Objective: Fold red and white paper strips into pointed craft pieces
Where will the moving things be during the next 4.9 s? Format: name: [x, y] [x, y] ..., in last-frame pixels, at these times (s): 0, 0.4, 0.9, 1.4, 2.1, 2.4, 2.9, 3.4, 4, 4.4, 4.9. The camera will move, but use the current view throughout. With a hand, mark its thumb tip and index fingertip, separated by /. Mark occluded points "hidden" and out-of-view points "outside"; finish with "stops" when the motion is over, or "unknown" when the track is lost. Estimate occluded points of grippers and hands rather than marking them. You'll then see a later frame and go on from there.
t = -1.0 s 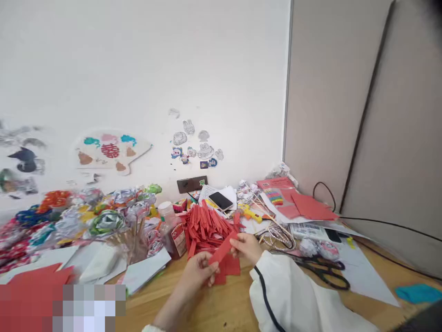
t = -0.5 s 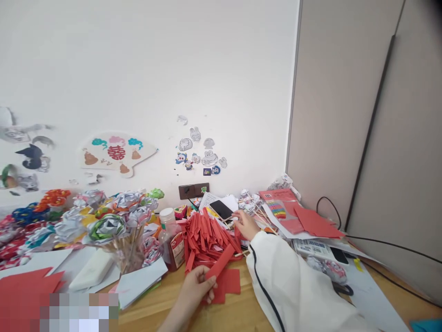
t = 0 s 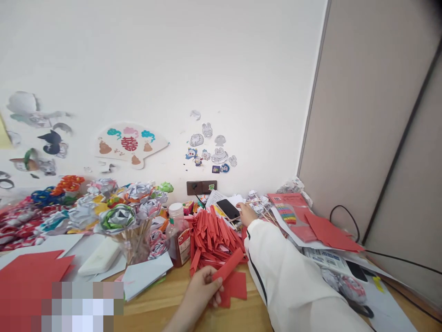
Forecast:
red paper strip: [227, 267] [227, 267] [227, 266] [221, 269] [219, 278] [217, 278] [220, 293] [220, 294] [217, 299] stops
left hand: [228, 276]/[220, 282] [226, 274]/[219, 282] [226, 273]/[218, 282] [224, 270]/[217, 276] [222, 265]/[219, 269] [222, 268]/[222, 266] [227, 272]/[228, 268] [226, 272]/[227, 270] [227, 272]/[224, 282] [223, 268]/[216, 280] [223, 268]/[218, 280]
right hand: [242, 212]/[237, 206] [242, 215]/[236, 209] [243, 213]/[235, 206] [237, 262]/[230, 262] [228, 280]/[217, 279] [230, 272]/[225, 268] [227, 275]/[225, 272] [227, 267]/[226, 272] [223, 279]/[225, 277] [235, 237]/[233, 235] [239, 218]/[236, 211]

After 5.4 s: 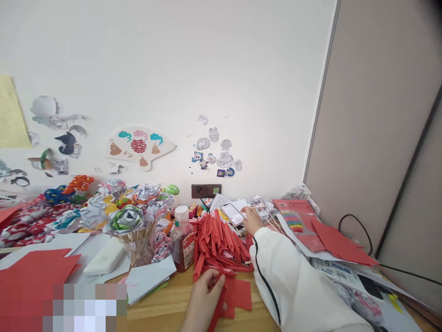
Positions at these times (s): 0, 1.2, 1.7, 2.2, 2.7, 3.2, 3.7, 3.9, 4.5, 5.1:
left hand: [227, 274]/[222, 285] [227, 276]/[224, 283] [226, 278]/[224, 286] [224, 278]/[223, 282] [226, 279]/[225, 286] [228, 276]/[226, 289] [228, 277]/[223, 287] [227, 275]/[222, 289] [231, 282]/[224, 291] [229, 278]/[225, 283]
right hand: [247, 220]/[242, 212] [233, 249]/[229, 250] [226, 280]/[227, 284] [227, 282]/[226, 284] [226, 277]/[228, 283] [227, 281]/[227, 284] [227, 283]/[227, 287] [227, 284]/[228, 286] [229, 278]/[230, 287] [230, 282]/[230, 287]

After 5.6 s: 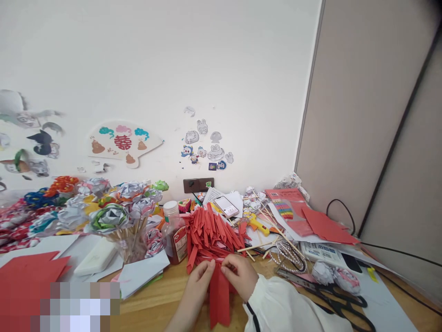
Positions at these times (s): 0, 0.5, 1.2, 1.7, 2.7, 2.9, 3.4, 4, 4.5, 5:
red paper strip: [220, 293] [224, 295] [223, 303] [223, 301] [225, 303] [226, 303] [226, 304] [226, 299] [224, 301] [222, 288]
left hand: [216, 261]/[215, 272] [217, 262]/[217, 275] [222, 270]/[216, 280] [220, 269]/[216, 280] [221, 275]/[216, 285] [223, 276]/[217, 284] [222, 277]/[216, 287] [222, 273]/[214, 282] [222, 273]/[213, 282] [218, 266]/[213, 274]

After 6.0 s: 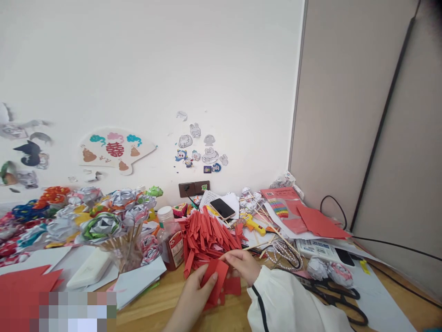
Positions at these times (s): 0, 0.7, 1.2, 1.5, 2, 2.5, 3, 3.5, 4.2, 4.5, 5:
red paper strip: [215, 279] [214, 287] [213, 286] [213, 287] [214, 289] [213, 289] [215, 295] [218, 300] [218, 309] [220, 295] [215, 265]
left hand: [221, 272]/[223, 274] [222, 274]/[223, 279] [220, 272]/[222, 277] [220, 272]/[221, 279] [221, 274]/[221, 284] [218, 272]/[219, 279] [211, 264]/[215, 272] [219, 275]/[218, 279] [222, 279]/[216, 289] [218, 271]/[212, 279] [208, 262]/[202, 263]
right hand: [225, 257]/[219, 264] [218, 271]/[224, 272] [220, 267]/[221, 271] [219, 268]/[222, 271] [222, 267]/[222, 274] [222, 270]/[222, 277] [224, 275]/[225, 283] [225, 275]/[224, 284] [225, 282]/[227, 291] [222, 273]/[223, 280] [224, 263]/[222, 263]

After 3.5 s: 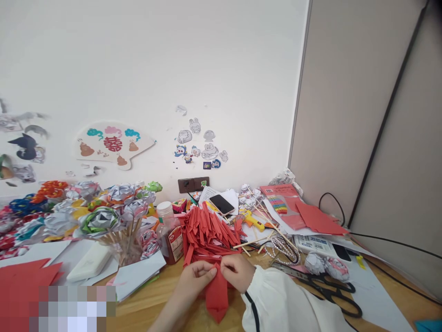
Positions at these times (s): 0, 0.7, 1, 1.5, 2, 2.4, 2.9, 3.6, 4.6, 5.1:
red paper strip: [217, 292] [217, 301] [219, 288] [214, 259] [216, 264] [216, 265] [216, 268] [216, 279] stops
left hand: [218, 269]/[216, 273] [221, 272]/[215, 282] [217, 265]/[211, 273] [207, 257]/[201, 257] [208, 259]/[207, 257] [206, 259]/[207, 259] [212, 263]/[210, 262] [216, 273]/[217, 277] [212, 263]/[209, 273] [214, 265]/[209, 279]
right hand: [223, 269]/[223, 277] [224, 276]/[226, 284] [220, 267]/[222, 273] [223, 258]/[221, 257] [224, 258]/[221, 254] [224, 255]/[220, 257] [224, 262]/[218, 256] [218, 274]/[216, 273] [221, 266]/[220, 270] [220, 266]/[217, 269]

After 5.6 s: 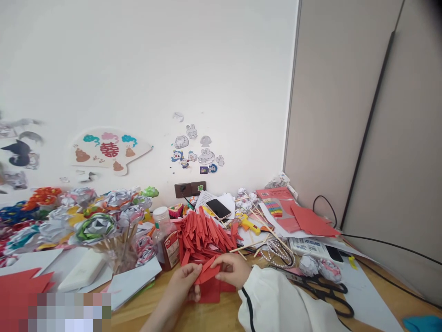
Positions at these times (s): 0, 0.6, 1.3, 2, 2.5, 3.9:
red paper strip: [208, 271] [212, 257] [208, 253] [209, 255] stops
left hand: [204, 264]/[202, 276] [205, 264]/[201, 255] [201, 263]/[198, 257] [202, 263]/[200, 255] [203, 263]/[198, 254] [206, 264]/[202, 270]
right hand: [215, 278]/[211, 268] [222, 255]/[218, 255] [219, 259]/[216, 251] [217, 262]/[214, 250] [217, 263]/[215, 248] [221, 256]/[224, 259]

